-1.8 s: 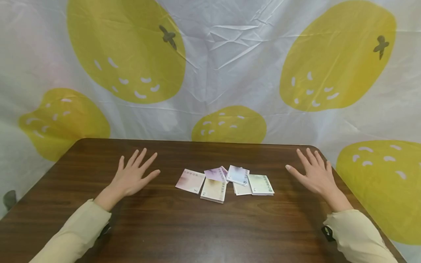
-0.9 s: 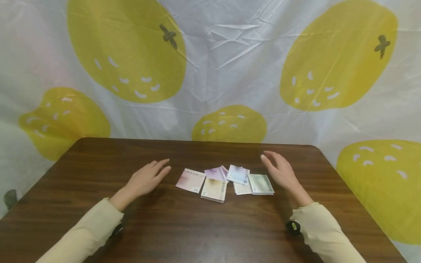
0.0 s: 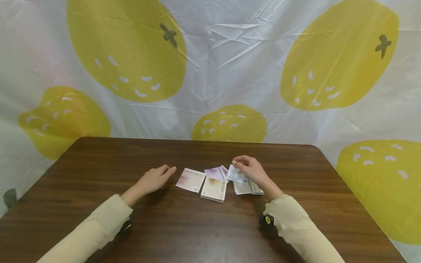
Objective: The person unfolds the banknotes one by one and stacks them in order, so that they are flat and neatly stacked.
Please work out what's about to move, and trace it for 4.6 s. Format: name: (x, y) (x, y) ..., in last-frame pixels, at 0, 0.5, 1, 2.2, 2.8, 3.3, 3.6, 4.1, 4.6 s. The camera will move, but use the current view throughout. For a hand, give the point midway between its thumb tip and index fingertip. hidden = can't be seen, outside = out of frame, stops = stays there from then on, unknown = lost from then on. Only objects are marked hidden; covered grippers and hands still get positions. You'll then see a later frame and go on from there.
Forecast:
pink 100 banknote: (191, 180) (191, 180) (191, 180) (192, 180) (192, 178) (190, 175) (188, 170) (194, 167) (202, 173)
left hand: (179, 168) (180, 173) (184, 177) (187, 179) (186, 178) (183, 174) (182, 170) (188, 169) (196, 175)
right hand: (235, 160) (222, 164) (211, 170) (205, 177) (206, 174) (205, 171) (204, 166) (210, 160) (218, 165)

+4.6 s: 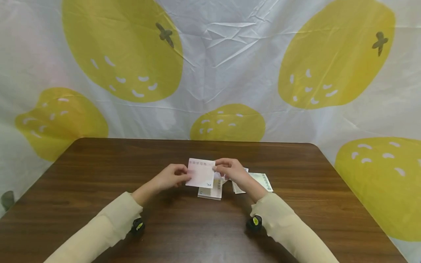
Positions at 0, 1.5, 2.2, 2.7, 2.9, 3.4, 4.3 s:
pink 100 banknote: (201, 173) (215, 194) (216, 193) (217, 193) (218, 194) (215, 195) (222, 203)
left hand: (194, 175) (210, 179) (213, 178) (210, 178) (209, 177) (209, 176) (206, 188)
right hand: (216, 164) (228, 182) (230, 182) (230, 183) (232, 181) (236, 181) (246, 187)

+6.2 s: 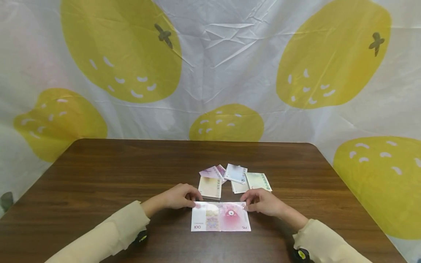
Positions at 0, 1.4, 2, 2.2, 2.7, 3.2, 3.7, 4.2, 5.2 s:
left hand: (202, 199) (208, 186) (224, 179) (230, 178) (241, 176) (246, 175) (248, 176) (247, 180) (244, 173)
right hand: (243, 201) (262, 181) (269, 174) (269, 173) (265, 174) (264, 175) (263, 176) (264, 179) (263, 175)

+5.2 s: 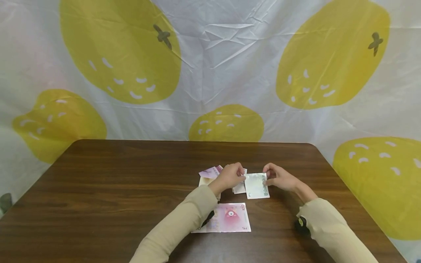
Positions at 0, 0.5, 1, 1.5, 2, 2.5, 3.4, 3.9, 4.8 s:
green 50 banknote: (257, 186) (255, 184) (251, 185) (246, 181) (243, 175) (242, 178) (239, 189) (238, 194) (235, 194)
left hand: (244, 173) (245, 172) (241, 174) (233, 174) (230, 172) (230, 177) (234, 175) (232, 179) (229, 178)
right hand: (263, 176) (261, 174) (258, 174) (256, 175) (253, 173) (252, 172) (247, 181) (245, 183) (249, 183)

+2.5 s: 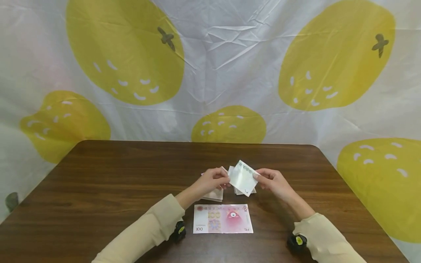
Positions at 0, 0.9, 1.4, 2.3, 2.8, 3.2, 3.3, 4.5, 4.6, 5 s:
green 50 banknote: (243, 178) (239, 189) (238, 194) (236, 194) (232, 199) (231, 200) (231, 200) (223, 217) stops
left hand: (231, 177) (235, 175) (233, 179) (229, 178) (225, 182) (219, 184) (217, 186) (208, 201) (207, 201) (204, 201)
right hand: (253, 173) (248, 181) (246, 184) (250, 183) (250, 183) (250, 183) (250, 184) (244, 199) stops

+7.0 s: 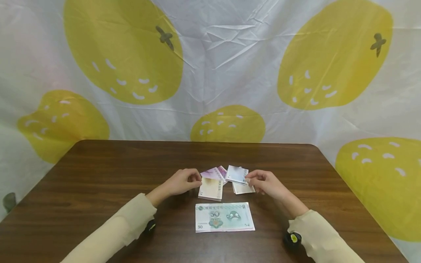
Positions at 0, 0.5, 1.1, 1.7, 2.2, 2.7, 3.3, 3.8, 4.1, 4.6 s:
tan banknote: (211, 189) (211, 189) (211, 189) (211, 189) (212, 190) (212, 189) (216, 175) (219, 174) (220, 177) (219, 183)
left hand: (204, 180) (205, 177) (208, 181) (208, 181) (209, 180) (207, 174) (206, 166) (208, 168) (210, 170) (217, 168)
right hand: (248, 177) (239, 177) (226, 182) (223, 183) (225, 184) (225, 183) (229, 177) (233, 174) (234, 176) (233, 179)

